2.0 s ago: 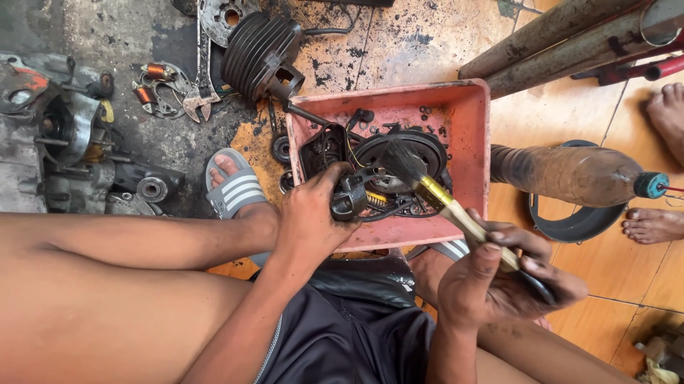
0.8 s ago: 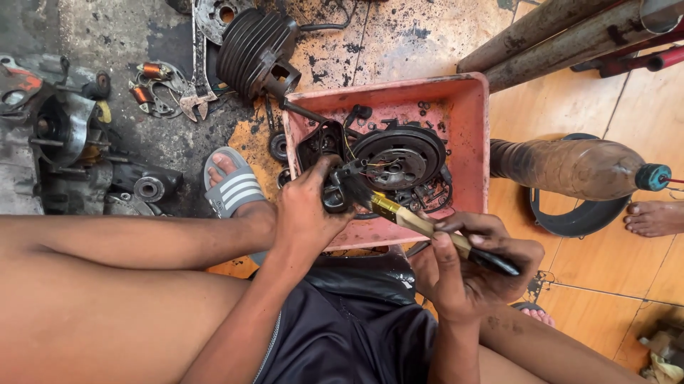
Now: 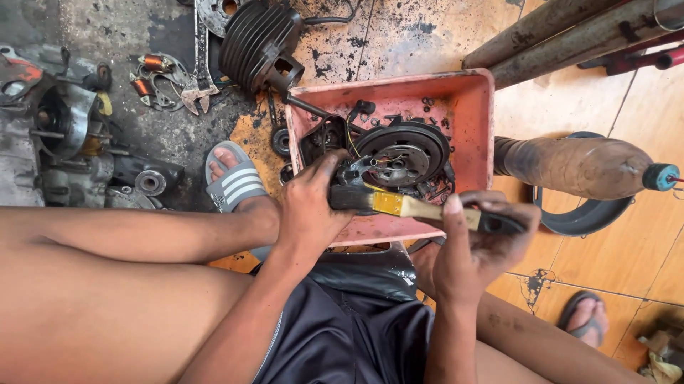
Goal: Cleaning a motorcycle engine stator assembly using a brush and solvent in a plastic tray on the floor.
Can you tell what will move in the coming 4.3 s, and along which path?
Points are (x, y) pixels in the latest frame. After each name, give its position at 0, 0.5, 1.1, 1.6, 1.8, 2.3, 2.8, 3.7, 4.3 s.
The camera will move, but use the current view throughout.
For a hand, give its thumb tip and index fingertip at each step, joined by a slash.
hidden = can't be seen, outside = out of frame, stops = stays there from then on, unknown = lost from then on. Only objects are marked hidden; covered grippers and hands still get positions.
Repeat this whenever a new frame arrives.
wooden-handled paintbrush: (425, 210) (441, 206) (458, 217) (443, 211) (420, 215) (423, 223) (424, 213) (461, 194) (444, 204)
dark greasy metal engine part: (346, 185) (347, 185) (348, 187) (350, 193) (339, 184) (338, 184) (339, 183) (340, 184) (336, 194)
left hand: (353, 195)/(348, 152) (352, 204)/(349, 156) (356, 203)/(349, 160) (358, 203)/(354, 160) (356, 204)/(339, 155) (354, 202)/(337, 158) (356, 202)/(338, 154) (371, 218)/(354, 169) (328, 159)/(333, 165)
right hand: (449, 200)/(486, 214) (474, 196)/(508, 218) (491, 236)/(534, 260) (469, 223)/(510, 247) (435, 222)/(483, 240) (438, 226)/(485, 242) (456, 210)/(496, 231) (495, 195)/(531, 216) (454, 199)/(492, 217)

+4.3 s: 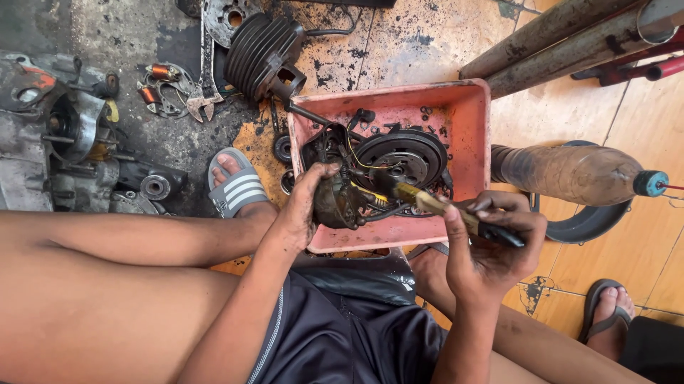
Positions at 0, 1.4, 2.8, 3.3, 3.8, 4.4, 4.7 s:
wooden-handled paintbrush: (442, 209) (459, 229) (430, 237) (402, 245) (393, 265) (417, 232) (431, 235)
dark greasy metal engine part: (338, 199) (331, 214) (330, 212) (329, 212) (326, 206) (326, 189) (327, 190)
left hand: (331, 165)/(335, 171) (321, 173)/(332, 166) (314, 169)/(329, 160) (313, 168)/(327, 160) (311, 152)/(341, 164) (299, 147)/(307, 131) (295, 158)/(302, 142)
right hand: (452, 204)/(489, 222) (487, 239)/(532, 253) (439, 259)/(492, 262) (417, 270)/(445, 294) (409, 285)/(455, 290) (431, 246)/(475, 256) (444, 243)/(492, 249)

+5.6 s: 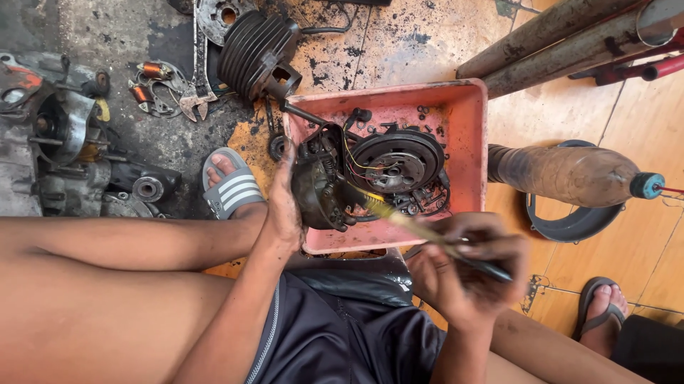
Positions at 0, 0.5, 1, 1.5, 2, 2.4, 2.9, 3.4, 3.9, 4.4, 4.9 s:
wooden-handled paintbrush: (419, 229) (409, 253) (420, 247) (451, 273) (460, 294) (433, 287) (448, 279) (443, 261) (410, 255) (406, 252) (422, 220)
dark greasy metal engine part: (321, 191) (321, 190) (324, 200) (320, 225) (329, 232) (326, 227) (332, 218) (332, 198) (333, 192) (328, 188) (327, 185)
left hand: (285, 148)/(317, 133) (286, 154)/(296, 139) (304, 152)/(340, 158) (302, 165)/(339, 199) (309, 181)/(333, 175) (303, 170)/(333, 182) (307, 158)/(357, 166) (318, 160)/(329, 162) (313, 162)/(327, 151) (303, 154)/(318, 147) (313, 137)/(294, 157)
right hand: (432, 247)/(474, 255) (431, 263)/(474, 267) (437, 236)/(480, 248) (470, 259)/(518, 258) (498, 265)/(539, 264) (472, 252)/(519, 257) (481, 257)/(523, 271) (475, 244)/(518, 249) (436, 236)/(481, 242) (446, 238)/(488, 241) (456, 207)/(491, 218)

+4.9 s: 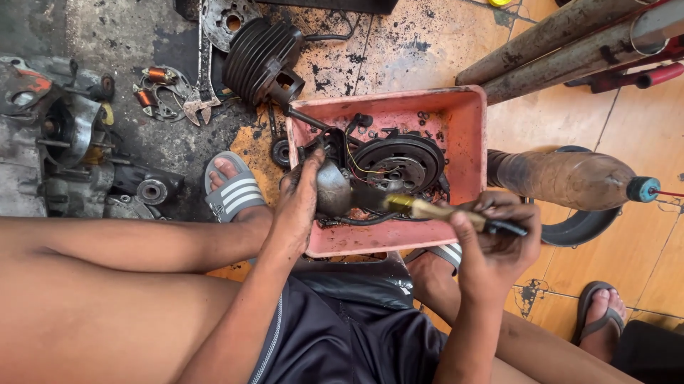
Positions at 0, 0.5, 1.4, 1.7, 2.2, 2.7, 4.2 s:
wooden-handled paintbrush: (436, 212) (376, 203) (413, 221) (426, 211) (383, 220) stops
dark greasy metal engine part: (330, 188) (307, 165) (317, 175) (320, 177) (332, 183) (333, 182) (308, 176)
plastic solvent bottle with teal cap: (563, 179) (563, 179) (563, 179) (563, 179) (560, 183) (513, 188) (467, 265)
left hand: (318, 140)/(297, 159) (279, 114)/(290, 119) (281, 136)/(295, 136) (296, 136)/(301, 137) (305, 151)/(321, 142) (317, 152)/(331, 147) (275, 137)/(317, 144)
right hand: (457, 209)/(492, 219) (379, 194)/(399, 190) (432, 217)/(441, 209) (447, 212)/(466, 200) (514, 171)/(594, 192) (484, 184)/(532, 151) (446, 276)/(439, 213)

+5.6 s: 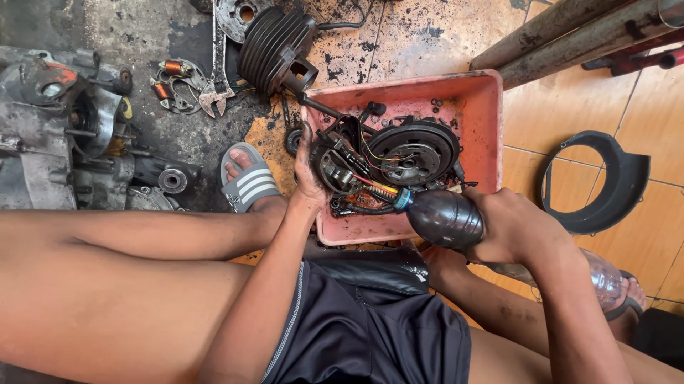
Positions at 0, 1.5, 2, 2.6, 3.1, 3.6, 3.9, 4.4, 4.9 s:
plastic solvent bottle with teal cap: (502, 238) (508, 232) (506, 231) (499, 228) (497, 227) (496, 223) (500, 224) (565, 188) (584, 173)
left hand: (305, 134)/(340, 137) (299, 127)/(335, 135) (299, 130)/(335, 137) (311, 135)/(335, 136) (320, 133)/(342, 134) (319, 132)/(344, 132) (318, 132)/(341, 135) (315, 127)/(343, 133) (322, 130)/(355, 150)
right hand: (472, 250)/(467, 216) (477, 247)/(475, 209) (479, 248)/(471, 203) (473, 247)/(469, 200) (468, 243)/(469, 202) (470, 243)/(471, 202) (474, 246)/(471, 200) (548, 221)/(576, 167) (548, 167)/(612, 162)

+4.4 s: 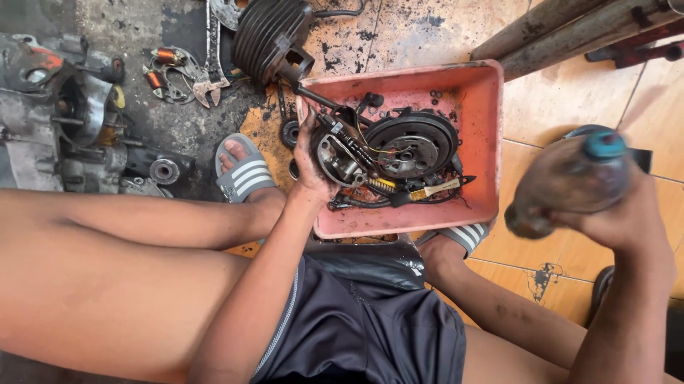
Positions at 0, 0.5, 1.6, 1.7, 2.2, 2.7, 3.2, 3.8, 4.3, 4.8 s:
wooden-handled paintbrush: (433, 190) (433, 190) (440, 192) (440, 195) (444, 198) (522, 122) (494, 163) (409, 265) (416, 230) (453, 156)
dark greasy metal engine part: (341, 153) (343, 162) (376, 210) (378, 215) (377, 218) (383, 205) (378, 204) (355, 204) (352, 197) (347, 194)
plastic solvent bottle with teal cap: (566, 183) (591, 169) (591, 163) stops
left hand: (311, 117)/(340, 123) (318, 120)/(352, 141) (362, 158)/(397, 198) (363, 164)/(400, 208) (368, 166)/(404, 211) (377, 159)/(397, 180) (363, 157)/(402, 166) (340, 147)/(358, 150) (346, 142)/(369, 156) (330, 151)/(347, 144)
right hand: (548, 216)/(579, 161) (550, 161)/(616, 157) (458, 200)/(468, 182) (462, 197)/(469, 181) (449, 206)/(463, 193) (557, 156)/(590, 138) (526, 191)/(556, 186) (453, 340)/(432, 304) (424, 275)/(440, 272) (491, 197)/(506, 192)

